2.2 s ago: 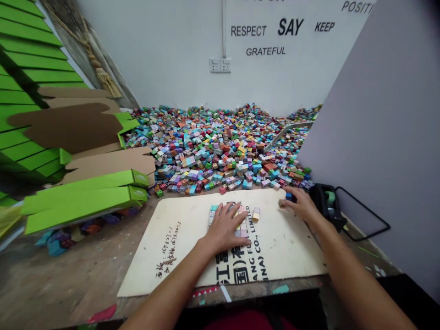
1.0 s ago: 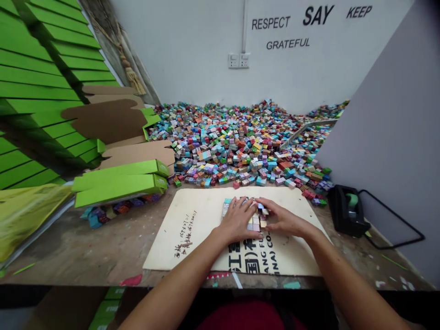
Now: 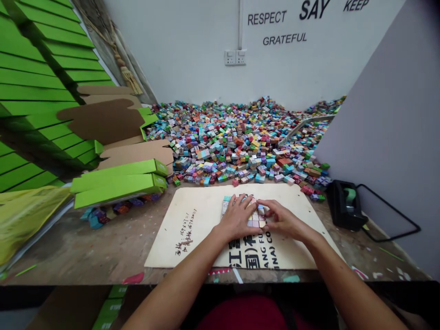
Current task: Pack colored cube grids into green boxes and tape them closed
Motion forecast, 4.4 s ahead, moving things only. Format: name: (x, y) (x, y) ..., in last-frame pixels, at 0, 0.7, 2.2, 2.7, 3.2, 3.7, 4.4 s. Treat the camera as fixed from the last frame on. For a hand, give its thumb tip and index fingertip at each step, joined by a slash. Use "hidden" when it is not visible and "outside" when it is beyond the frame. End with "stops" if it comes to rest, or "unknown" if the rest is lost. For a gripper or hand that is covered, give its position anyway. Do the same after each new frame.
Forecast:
small bunch of pale blue and purple cubes: hidden hidden hidden hidden (257, 173) (260, 188) (264, 183)
right hand: (266, 225)/(257, 201) (290, 180)/(288, 177) (317, 193)/(300, 181) (252, 168)/(253, 154) (257, 180)/(255, 173) (271, 194)/(264, 188) (265, 227)/(259, 214)

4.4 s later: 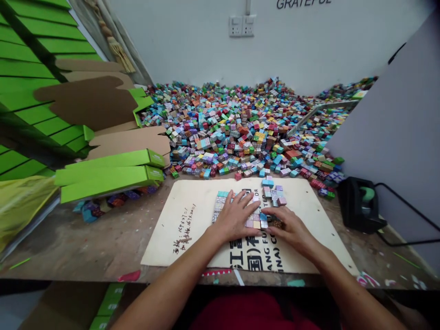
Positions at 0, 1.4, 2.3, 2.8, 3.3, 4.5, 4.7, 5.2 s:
left hand: (263, 237)/(261, 203) (266, 233)/(266, 214) (268, 235)/(267, 212) (266, 236)/(265, 212) (267, 234)/(265, 214) (270, 237)/(265, 202) stops
right hand: (269, 227)/(263, 213) (269, 211)/(261, 202) (264, 198)/(258, 197) (268, 211)/(264, 196) (269, 230)/(260, 205) (269, 203)/(260, 196) (268, 204)/(261, 195) (271, 209)/(269, 201)

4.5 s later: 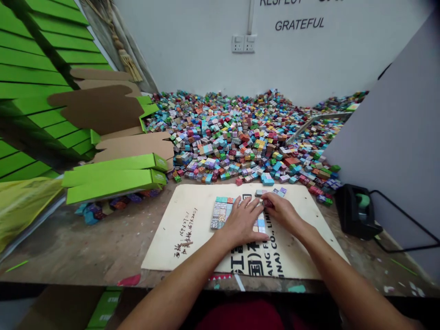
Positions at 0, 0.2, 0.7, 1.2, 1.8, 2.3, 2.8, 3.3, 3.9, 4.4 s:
small bunch of pale blue and purple cubes: (279, 192) (279, 192) (279, 192) (279, 192) (279, 192) (279, 192) (279, 194) (272, 214) (277, 213) (276, 217)
right hand: (270, 208)/(260, 200) (268, 208)/(262, 199) (272, 213)/(270, 206) (273, 214)/(269, 205) (275, 225)/(270, 218) (275, 234)/(265, 223) (277, 197)/(276, 189) (274, 217)/(265, 207) (282, 196)/(281, 192) (270, 203)/(265, 199)

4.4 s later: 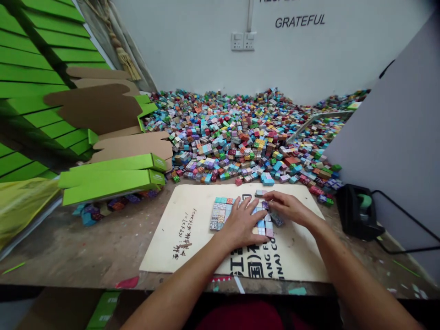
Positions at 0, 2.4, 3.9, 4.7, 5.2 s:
grid of colored cubes: (241, 217) (241, 217) (281, 238) (282, 239) (266, 233)
green cardboard box with open lid: (111, 169) (79, 132) (204, 207) stops
left hand: (269, 243)/(267, 214) (82, 138)/(87, 136) (257, 269)/(267, 221) (256, 263)/(272, 223) (241, 263)/(253, 218)
right hand: (270, 203)/(265, 200) (277, 222)/(269, 211) (311, 265)/(294, 224) (300, 267)/(282, 225) (285, 248)/(268, 218)

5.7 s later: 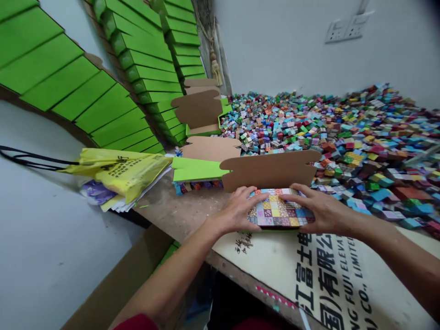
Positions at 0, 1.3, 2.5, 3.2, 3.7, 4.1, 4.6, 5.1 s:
grid of colored cubes: (280, 208) (266, 211) (236, 204) stops
green cardboard box with open lid: (275, 204) (266, 207) (239, 201) stops
short row of small cubes: hidden hidden hidden (330, 233) (332, 237) (336, 249) (337, 249) (283, 206)
left hand: (260, 232)/(269, 196) (244, 228)/(251, 227) (335, 247)/(340, 237) (344, 256)/(337, 220) (328, 249)/(336, 228) (338, 267)/(355, 260) (306, 238)/(317, 230) (266, 228)/(270, 217)
right hand: (303, 225)/(282, 197) (286, 196)/(279, 189) (347, 196)/(347, 183) (384, 246)/(371, 233) (353, 248)/(339, 231) (347, 247)/(336, 232) (346, 265)/(331, 242) (287, 219)/(280, 209)

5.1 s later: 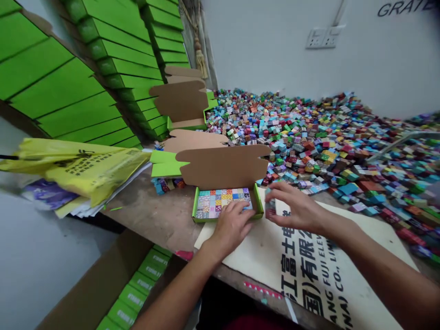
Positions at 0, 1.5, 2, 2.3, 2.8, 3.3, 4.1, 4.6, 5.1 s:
grid of colored cubes: (223, 203) (223, 203) (223, 203) (223, 203) (223, 203) (211, 199) (215, 198) stops
green cardboard box with open lid: (227, 200) (227, 200) (227, 200) (227, 200) (227, 200) (212, 196) (215, 194) stops
short row of small cubes: (269, 202) (253, 202) (254, 204) (254, 204) hidden hidden hidden hidden hidden
handful of mixed colored cubes: hidden hidden hidden hidden hidden hidden (291, 174) (305, 180) (321, 222)
left hand: (253, 225)/(257, 214) (245, 221)/(252, 212) (257, 221)/(258, 201) (258, 220)/(258, 200) (254, 217)/(256, 203) (247, 204)/(245, 192) (280, 170)/(272, 159) (304, 189)/(299, 168) (303, 245)/(320, 226)
right hand: (274, 215)/(267, 206) (259, 199)/(254, 198) (292, 192)/(289, 191) (262, 188)/(259, 185) (247, 194)/(247, 196) (348, 199)/(338, 193) (304, 178)/(310, 159) (313, 188)/(306, 170) (338, 238)/(330, 215)

